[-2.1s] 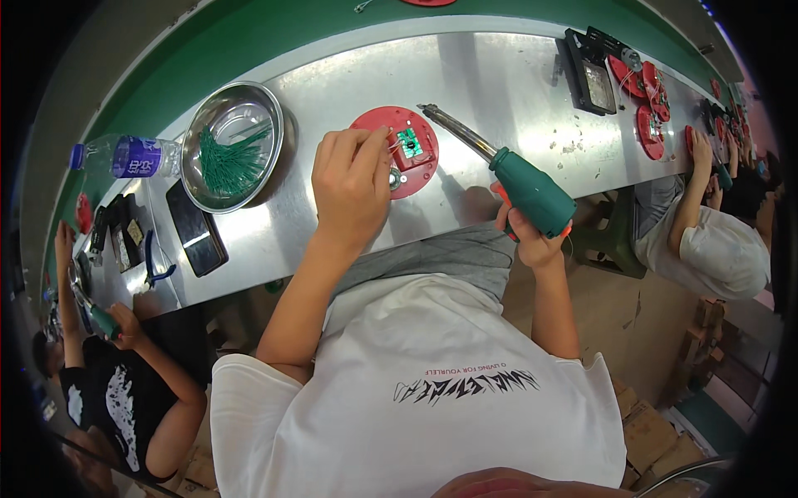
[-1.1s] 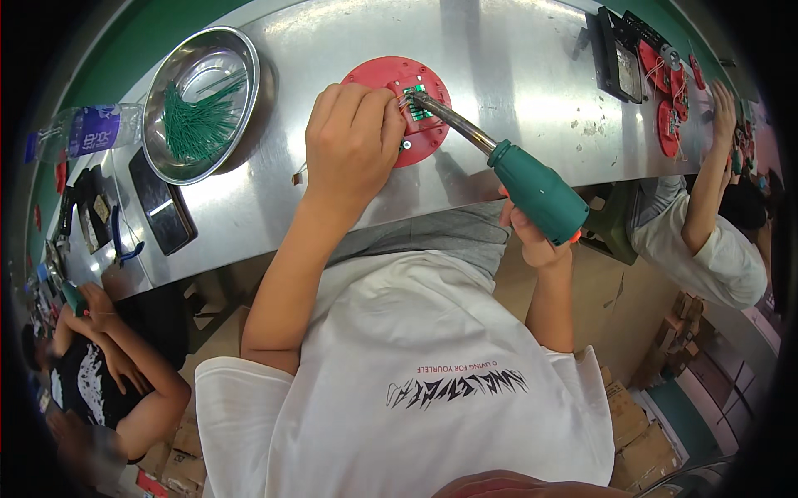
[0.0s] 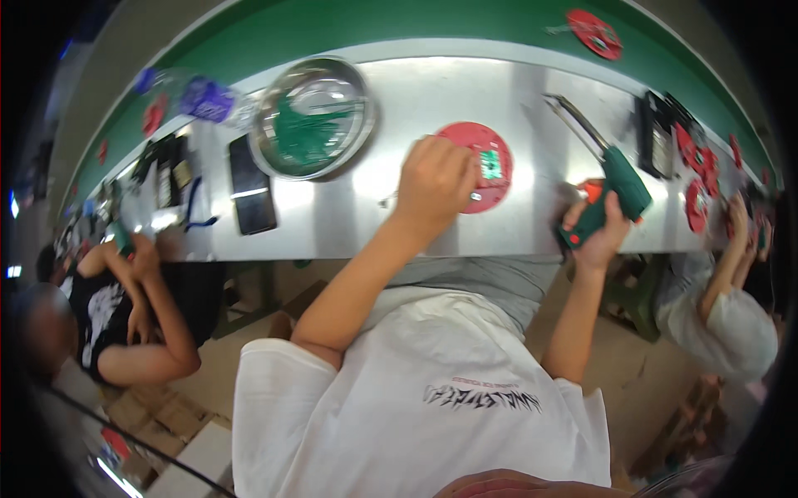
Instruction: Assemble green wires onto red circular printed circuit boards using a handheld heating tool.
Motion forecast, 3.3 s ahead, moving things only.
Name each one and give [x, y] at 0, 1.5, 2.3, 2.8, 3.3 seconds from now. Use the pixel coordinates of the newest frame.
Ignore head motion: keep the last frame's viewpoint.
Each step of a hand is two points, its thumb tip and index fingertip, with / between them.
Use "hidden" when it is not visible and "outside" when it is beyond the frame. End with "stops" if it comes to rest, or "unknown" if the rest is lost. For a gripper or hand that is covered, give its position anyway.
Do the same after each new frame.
green soldering gun: [623, 182] [623, 192] [561, 261] [584, 258] [599, 263]
red circular circuit board: [470, 167] [454, 173] [454, 168] [453, 169] [464, 169]
left hand: [473, 162]/[467, 164] [318, 91]/[321, 85] [452, 181]/[451, 178] [452, 178]/[449, 178] [466, 183]/[464, 180]
right hand: [615, 192]/[591, 181] [610, 204]/[595, 186] [536, 278]/[542, 266] [556, 271]/[556, 248] [560, 278]/[562, 245]

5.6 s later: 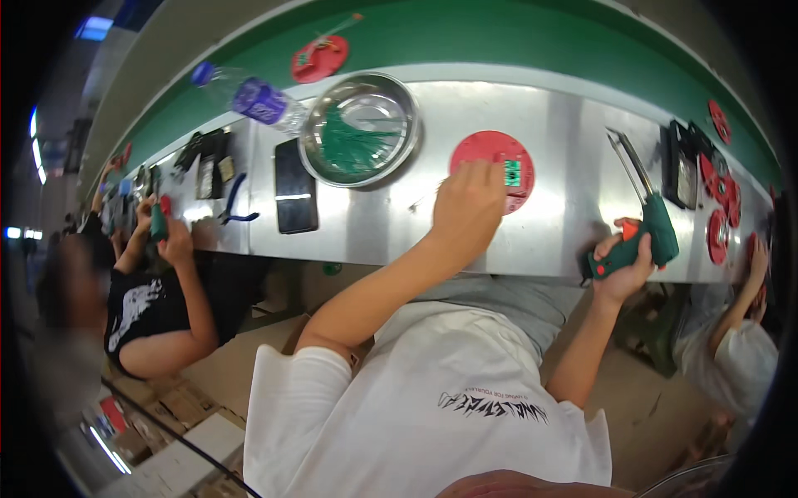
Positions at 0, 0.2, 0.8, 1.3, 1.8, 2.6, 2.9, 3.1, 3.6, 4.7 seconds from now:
green soldering gun: [657, 229] [655, 219] [650, 225] [653, 216] [659, 223] [657, 221] [657, 220] [656, 218] [656, 221] [580, 264]
red circular circuit board: [493, 172] [514, 89] [636, 48] stops
red circular circuit board: [320, 59] [320, 59] [389, 47] [500, 159] [492, 174] [476, 179] stops
left hand: [492, 186]/[495, 176] [497, 78]/[505, 63] [373, 44]/[383, 37] [465, 149]/[489, 146] [487, 165]/[488, 157] [370, 111]/[366, 106] [346, 92]/[348, 84] [360, 106]/[365, 100] [376, 119]/[376, 116] [476, 187]/[476, 180]
right hand: [648, 234]/[626, 219] [648, 228]/[626, 215] [641, 230]/[625, 221] [644, 223]/[626, 210] [649, 229]/[629, 214] [649, 227]/[628, 213] [646, 226]/[627, 212] [646, 226]/[626, 212] [646, 228]/[626, 212] [557, 280]/[562, 264]

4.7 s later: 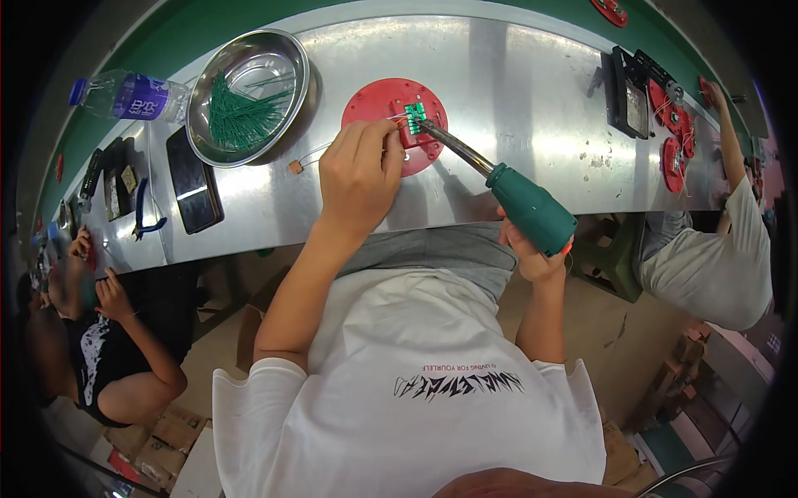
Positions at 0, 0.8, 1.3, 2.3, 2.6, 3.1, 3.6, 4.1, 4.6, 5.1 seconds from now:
green soldering gun: [529, 208] [540, 206] [548, 208] [533, 206] [530, 207] [557, 208] [611, 149] [602, 145] [616, 158] [613, 146]
red circular circuit board: [394, 127] [391, 126] [386, 126] [400, 126] [397, 129] [394, 124] [394, 123] [413, 107] hidden hidden
purple bottle cap: [79, 91] [79, 91] [79, 91] [79, 91] [79, 91] [79, 91] [79, 91] [79, 91] [79, 91] [95, 79]
left hand: [394, 136]/[393, 129] [394, 133]/[393, 127] [394, 133]/[393, 125] [395, 130]/[398, 121] [395, 133]/[398, 124] [398, 134]/[401, 123] [408, 148]/[413, 134] [392, 132]/[390, 121] [309, 18]/outside [90, 75]/[94, 62]
right hand: [504, 228]/[507, 210] [512, 230]/[511, 197] [519, 225]/[518, 194] [499, 228]/[509, 208] [499, 226]/[506, 203] [525, 226]/[526, 192] [598, 163]/[577, 146] [585, 155]/[567, 141] [606, 164]/[580, 149] [603, 149]/[579, 139]

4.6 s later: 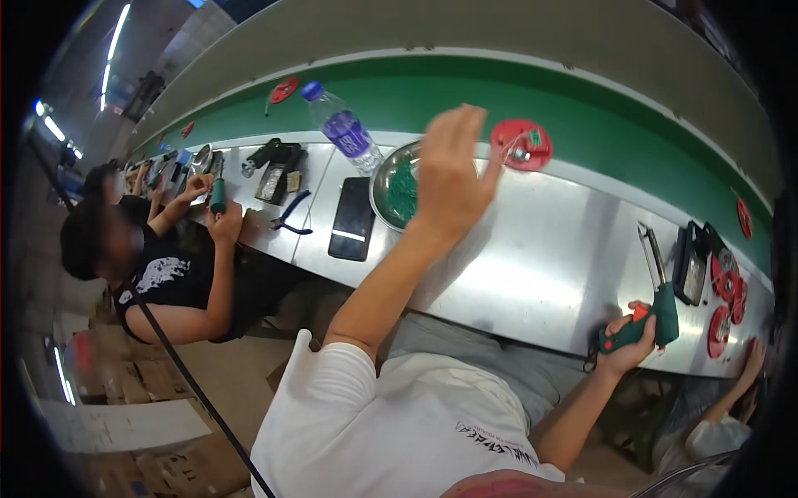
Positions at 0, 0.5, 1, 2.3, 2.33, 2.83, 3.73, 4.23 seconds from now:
green soldering gun: [665, 314] [664, 303] [663, 305] [665, 297] [667, 298] [664, 297] stops
clear water bottle with purple label: [344, 131] [352, 128] [348, 134] [346, 127] [346, 127] [349, 109] [268, 462] outside
purple bottle cap: [311, 91] [316, 88] [314, 92] [309, 98] [314, 97] [292, 133] outside hidden
left hand: [492, 155]/[481, 119] [318, 82]/[319, 73] [324, 83]/[313, 84] [306, 96]/[321, 91] [306, 98]/[320, 91] [368, 94]/[338, 89] unknown
right hand: [656, 319]/[639, 304] [656, 306]/[641, 296] [654, 309]/[640, 300] [659, 301]/[643, 291] [658, 300]/[642, 290] [657, 298]/[640, 287] [649, 296]/[634, 289] [650, 298]/[636, 291]

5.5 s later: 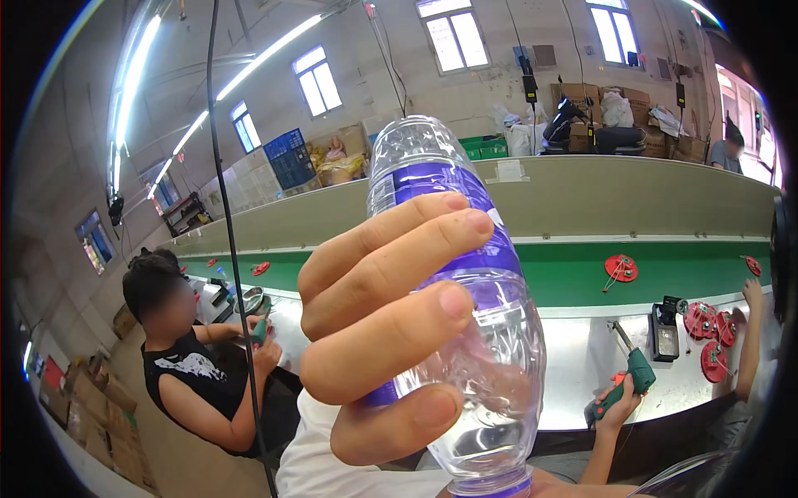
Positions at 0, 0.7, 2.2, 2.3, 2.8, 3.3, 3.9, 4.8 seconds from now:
clear water bottle with purple label: [459, 293] [483, 269] [486, 357] [489, 361] [484, 361] [481, 354] stops
purple bottle cap: [380, 393] [418, 372] hidden hidden hidden [476, 322] [481, 318] [482, 328]
left hand: [527, 389]/[471, 446] [552, 374]/[511, 440] [505, 347]/[491, 320] [504, 336]/[500, 315] [489, 340]/[500, 332] [488, 339]/[493, 309] [488, 338]/[493, 311] [502, 347]/[478, 341]

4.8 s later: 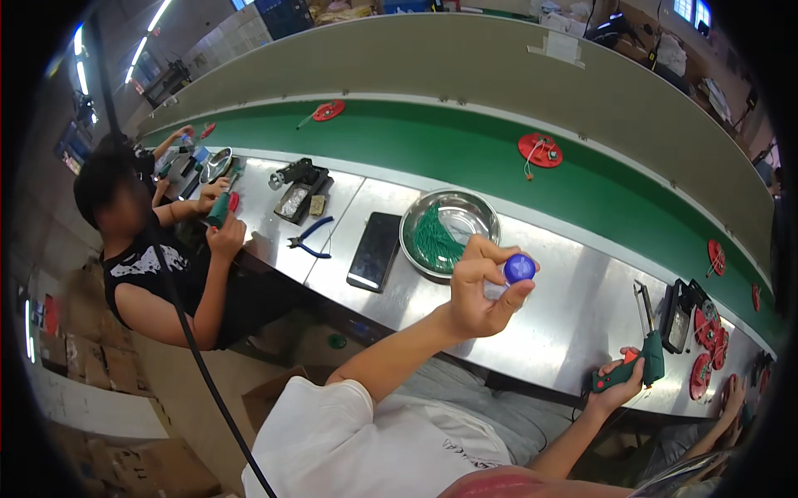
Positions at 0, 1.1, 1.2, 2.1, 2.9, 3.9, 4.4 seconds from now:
red circular circuit board: [540, 151] [540, 151] [540, 151] [590, 179] [539, 303] [520, 305] [520, 305]
clear water bottle with purple label: [499, 280] [388, 158] stops
purple bottle cap: [520, 268] [365, 111] stops
left hand: [529, 287]/[501, 273] [395, 128]/[357, 116] [392, 124]/[347, 110] [579, 154]/[576, 160] [544, 312]/[552, 294] [468, 220]/[465, 218] [462, 208]/[467, 205]

